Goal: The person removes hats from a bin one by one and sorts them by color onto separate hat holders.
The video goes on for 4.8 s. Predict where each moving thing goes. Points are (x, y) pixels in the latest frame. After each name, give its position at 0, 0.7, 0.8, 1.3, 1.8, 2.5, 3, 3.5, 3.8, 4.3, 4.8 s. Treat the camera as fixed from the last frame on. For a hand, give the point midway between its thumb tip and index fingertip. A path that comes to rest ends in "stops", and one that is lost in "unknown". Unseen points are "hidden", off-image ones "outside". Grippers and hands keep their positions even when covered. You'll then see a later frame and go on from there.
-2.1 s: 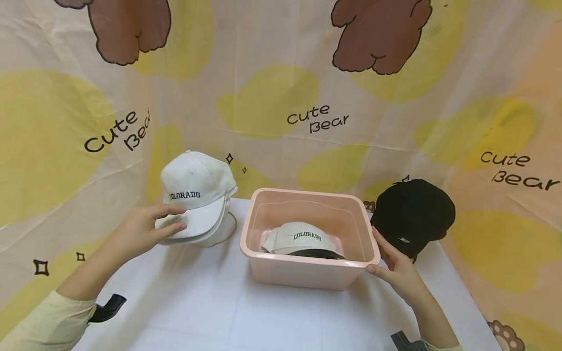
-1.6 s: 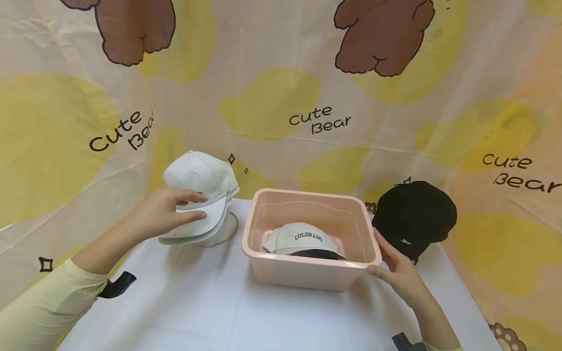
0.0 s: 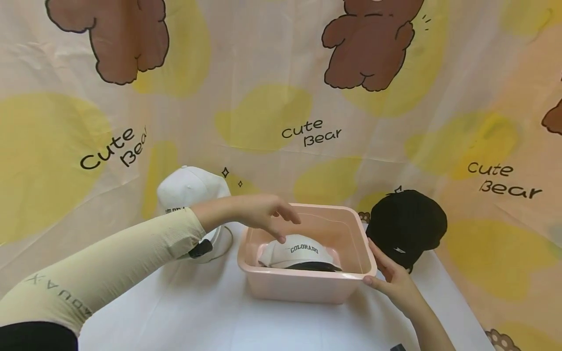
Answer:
white COLORADO baseball cap: (298, 252) (298, 252) (298, 252) (298, 252) (291, 251) (296, 240) (293, 231) (292, 223) (291, 216) (289, 200) (285, 177)
left hand: (290, 234) (305, 251) (306, 252) (310, 260) (306, 263) (300, 233) (294, 212) (286, 195) (282, 184) (271, 168) (258, 150)

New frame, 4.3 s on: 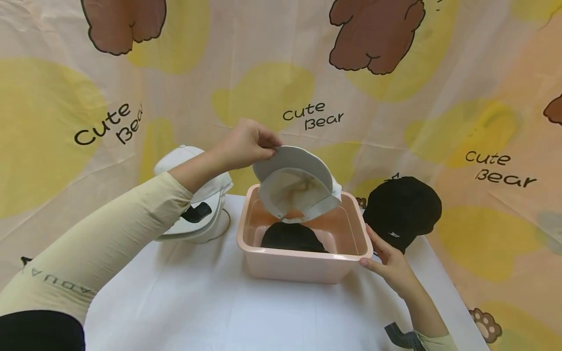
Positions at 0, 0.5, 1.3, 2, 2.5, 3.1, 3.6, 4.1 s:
white COLORADO baseball cap: (296, 183) (293, 161) (282, 135) (260, 119) (242, 111) (215, 113) (199, 121) (185, 142)
left hand: (275, 152) (262, 132) (236, 114) (208, 106) (187, 104) (163, 119) (156, 138) (149, 170)

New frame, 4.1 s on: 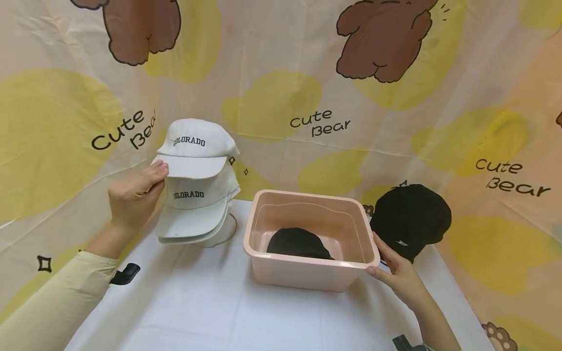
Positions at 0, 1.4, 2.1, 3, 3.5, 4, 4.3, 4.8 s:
white COLORADO baseball cap: (196, 147) (193, 182) (197, 182) (197, 188) stops
left hand: (161, 173) (165, 222) (167, 220) (172, 233) (182, 226) (209, 218) (226, 221) (247, 232)

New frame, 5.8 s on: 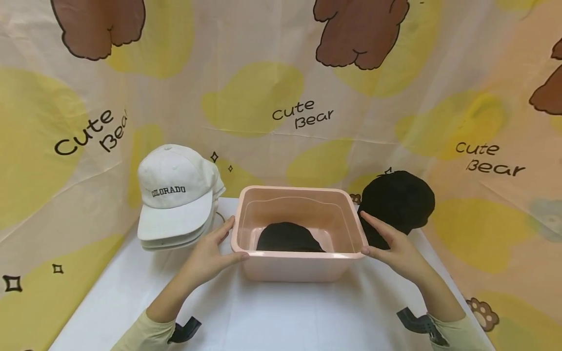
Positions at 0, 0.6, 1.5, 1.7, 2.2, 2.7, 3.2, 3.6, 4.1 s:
right hand: (359, 232) (330, 197) (288, 219) (287, 229) (288, 244) (293, 249) (297, 237) (297, 229) (293, 221)

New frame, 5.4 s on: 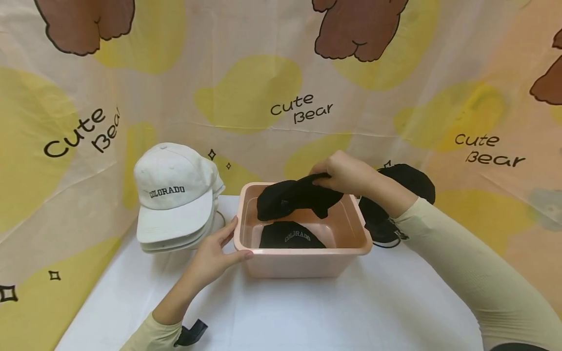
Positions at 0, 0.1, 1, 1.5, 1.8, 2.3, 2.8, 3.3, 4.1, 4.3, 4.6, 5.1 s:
plain black baseball cap: (297, 197) (298, 194) (309, 170) (325, 152) (344, 144) (371, 138) (394, 140) (409, 153) (407, 174) (407, 176) (409, 179) (409, 185)
right hand: (309, 184) (312, 181) (339, 160) (365, 149) (385, 147) (411, 148) (429, 156) (441, 171) (434, 196) (437, 200) (437, 204) (435, 215)

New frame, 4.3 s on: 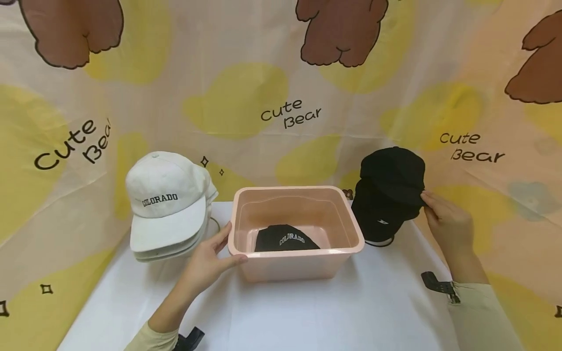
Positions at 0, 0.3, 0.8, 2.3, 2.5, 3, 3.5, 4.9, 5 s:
plain black baseball cap: (393, 175) (395, 178) (396, 183) (394, 190) (393, 191) (393, 197) stops
right hand: (423, 198) (423, 202) (422, 212) (414, 226) (413, 227) (408, 229) (403, 217) (338, 198) (332, 198)

